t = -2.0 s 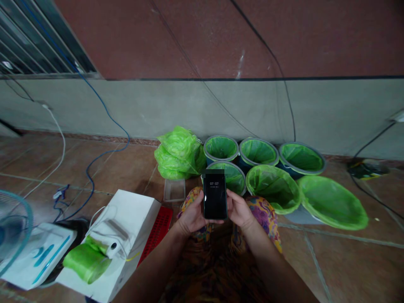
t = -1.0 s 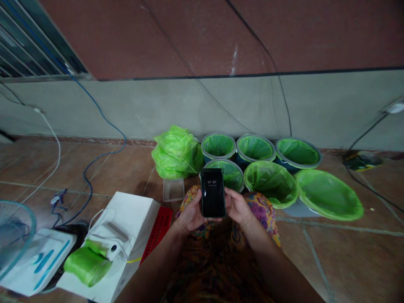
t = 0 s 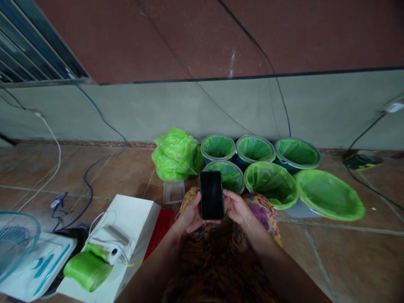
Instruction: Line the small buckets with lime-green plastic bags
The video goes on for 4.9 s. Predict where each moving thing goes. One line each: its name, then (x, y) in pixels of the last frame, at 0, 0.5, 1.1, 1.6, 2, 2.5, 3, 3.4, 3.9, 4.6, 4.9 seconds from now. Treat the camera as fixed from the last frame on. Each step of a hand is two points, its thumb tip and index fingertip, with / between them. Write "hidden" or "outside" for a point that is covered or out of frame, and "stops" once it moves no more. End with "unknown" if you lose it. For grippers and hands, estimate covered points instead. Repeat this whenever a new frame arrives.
right hand: (222, 192)/(220, 193) (223, 191)/(217, 190) (220, 195)/(216, 190) (227, 187)/(215, 189) (225, 188)/(214, 189) (221, 196)/(217, 191) (218, 205)/(216, 192) (220, 204)/(217, 192) (220, 200)/(217, 191) (224, 200)/(226, 186) (214, 202)/(216, 187)

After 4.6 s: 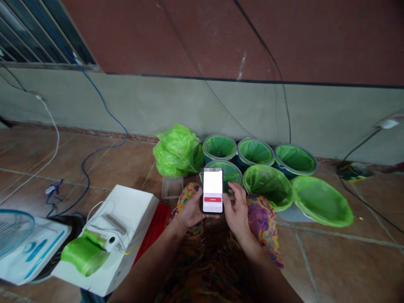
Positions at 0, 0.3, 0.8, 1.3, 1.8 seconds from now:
right hand: (226, 196)/(228, 184) (216, 198)/(218, 184) (208, 196)/(209, 181) (225, 204)/(225, 192) (225, 206)/(223, 194)

